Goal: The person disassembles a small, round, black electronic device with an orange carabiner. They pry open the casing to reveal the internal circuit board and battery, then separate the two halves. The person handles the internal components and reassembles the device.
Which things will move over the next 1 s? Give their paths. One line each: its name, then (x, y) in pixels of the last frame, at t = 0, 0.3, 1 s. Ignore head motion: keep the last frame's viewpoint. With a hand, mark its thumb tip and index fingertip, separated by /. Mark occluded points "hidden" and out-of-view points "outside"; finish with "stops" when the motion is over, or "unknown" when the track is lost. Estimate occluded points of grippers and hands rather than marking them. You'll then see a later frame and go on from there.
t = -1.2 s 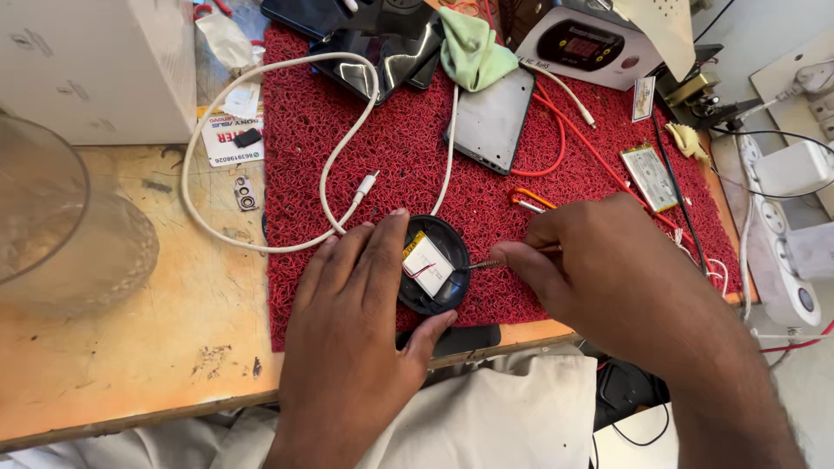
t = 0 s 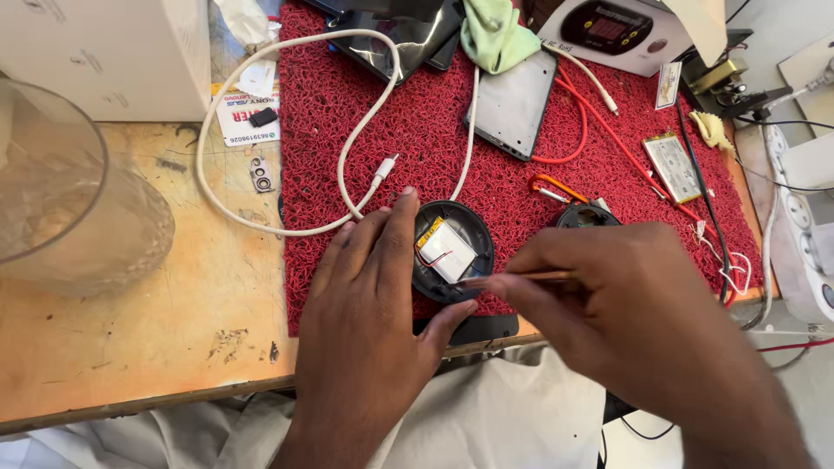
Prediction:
right hand: (500, 292)/(512, 288) (499, 288)/(508, 283) (481, 292)/(528, 302)

